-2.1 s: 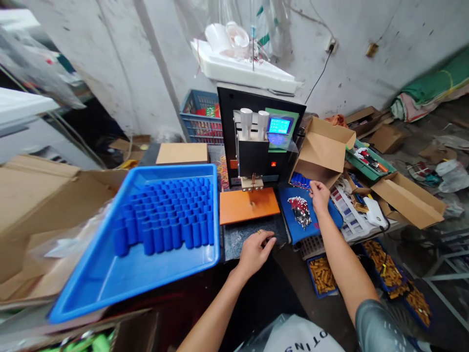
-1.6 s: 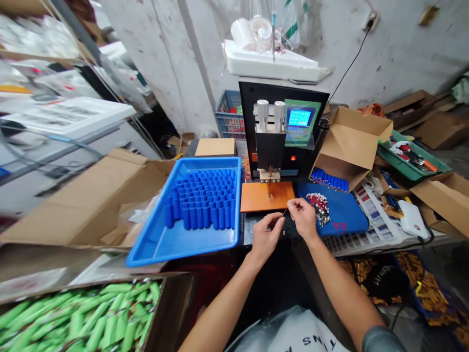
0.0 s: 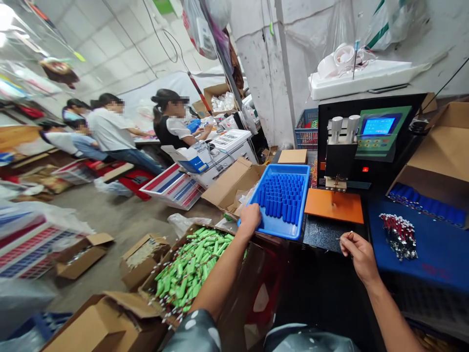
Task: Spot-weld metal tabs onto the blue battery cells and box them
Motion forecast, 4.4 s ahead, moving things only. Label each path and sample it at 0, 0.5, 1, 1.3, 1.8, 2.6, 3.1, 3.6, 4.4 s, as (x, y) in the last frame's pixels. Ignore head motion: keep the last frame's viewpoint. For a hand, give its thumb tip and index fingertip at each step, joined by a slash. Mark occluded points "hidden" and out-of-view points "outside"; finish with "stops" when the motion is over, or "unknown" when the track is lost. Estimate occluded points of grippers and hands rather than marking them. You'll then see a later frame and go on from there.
blue battery cell: hidden (262, 207) (320, 202) (326, 201) (334, 200) stops
wire lead with metal tabs: (344, 241) (347, 242) (355, 243) (358, 242) (363, 227) (339, 196) stops
left hand: (258, 211)/(256, 210) (270, 207)/(268, 204) (328, 205)/(325, 201) (328, 203)/(332, 198) (338, 206)/(335, 205) (337, 204)/(337, 197) stops
right hand: (341, 237)/(341, 241) (346, 237)/(346, 242) (355, 240)/(353, 245) (356, 240)/(354, 246) (363, 225)/(360, 230) (340, 194)/(337, 198) stops

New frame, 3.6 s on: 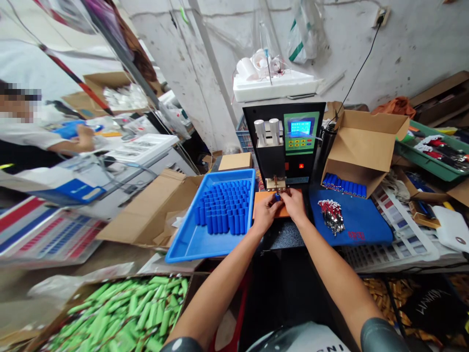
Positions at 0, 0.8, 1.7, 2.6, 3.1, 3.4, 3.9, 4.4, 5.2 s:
wire lead with metal tabs: (281, 194) (282, 194) (283, 196) (284, 201) (289, 201) (285, 199) (283, 195) stops
left hand: (282, 201)/(283, 195) (282, 201)/(283, 196) (272, 207)/(271, 206) (276, 213)/(282, 205) (283, 207)/(284, 199) (283, 203)/(282, 201) (281, 202)/(284, 198) (279, 201)/(281, 194) (279, 201)/(280, 194)
right hand: (281, 191)/(282, 197) (281, 192)/(281, 196) (283, 196)/(285, 202) (285, 200)/(288, 205) (291, 194)/(291, 198) (286, 197)/(287, 201) (282, 193)/(284, 197) (279, 191)/(281, 195) (279, 191)/(281, 195)

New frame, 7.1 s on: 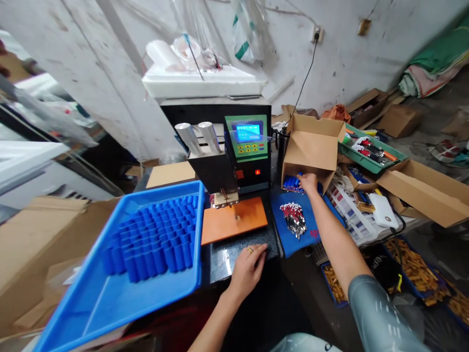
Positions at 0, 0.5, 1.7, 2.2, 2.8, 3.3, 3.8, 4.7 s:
blue battery cell: (133, 269) (133, 269) (133, 269) (133, 269) (133, 269) (133, 269) (136, 288) (226, 215)
wire lead with metal tabs: hidden hidden (291, 203) (281, 215) (245, 244) (228, 266) (245, 253) (258, 227)
left hand: (264, 255)/(269, 247) (266, 254)/(269, 249) (265, 251)/(267, 248) (261, 250)/(262, 242) (243, 251)/(244, 251) (215, 270)/(217, 263) (142, 271)/(127, 274) (231, 217)/(232, 215)
right hand: (297, 176)/(298, 181) (298, 181)/(296, 182) (291, 199)/(290, 201) (281, 207)/(284, 209) (246, 240)/(248, 240) (229, 263)/(236, 262) (241, 252)/(245, 252) (256, 224)/(259, 227)

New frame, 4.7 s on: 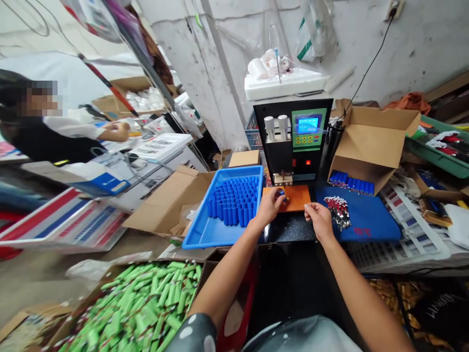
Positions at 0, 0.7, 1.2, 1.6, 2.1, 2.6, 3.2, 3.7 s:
wire lead with metal tabs: (306, 208) (288, 189) (288, 189) (288, 189) (288, 189) (288, 189) (290, 190) (289, 195)
right hand: (305, 204)/(305, 209) (288, 186)/(288, 191) (287, 187)/(286, 191) (287, 187)/(286, 191) (287, 187)/(286, 190) (287, 187)/(286, 190) (291, 191)/(292, 194) (288, 196)/(292, 201)

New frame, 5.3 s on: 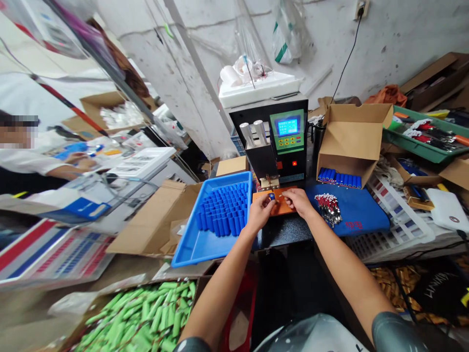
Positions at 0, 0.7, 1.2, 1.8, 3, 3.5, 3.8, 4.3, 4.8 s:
blue battery cell: (271, 198) (274, 196) (273, 195) (273, 195) (338, 173) (338, 175) (338, 177) hidden hidden

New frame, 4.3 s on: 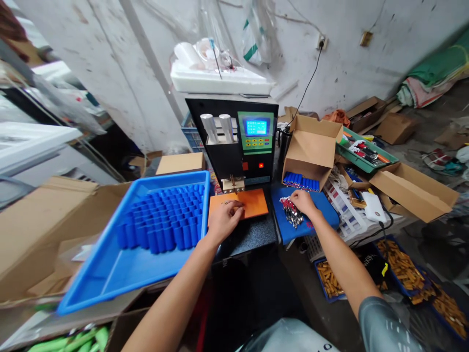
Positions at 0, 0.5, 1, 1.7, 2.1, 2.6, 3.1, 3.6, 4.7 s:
blue battery cell: (153, 242) (153, 242) (153, 242) (153, 242) (153, 242) (151, 245) (148, 248) (184, 216) (238, 198)
wire lead with metal tabs: hidden (285, 201) (295, 197) (254, 215) (244, 216) (245, 226) (246, 225) (251, 219) (242, 193)
left hand: (242, 208)/(244, 208) (241, 207)/(244, 207) (241, 207)/(243, 206) (253, 219)/(253, 218) (243, 220)/(242, 223) (204, 230)/(205, 229) (163, 244)/(147, 246) (197, 214)/(195, 212) (242, 202)/(241, 195)
right hand: (293, 198)/(290, 200) (290, 202)/(290, 205) (291, 193)/(296, 198) (253, 206)/(257, 213) (246, 214)/(246, 214) (240, 223)/(243, 225) (245, 220)/(247, 222) (251, 216)/(253, 219) (241, 192)/(242, 195)

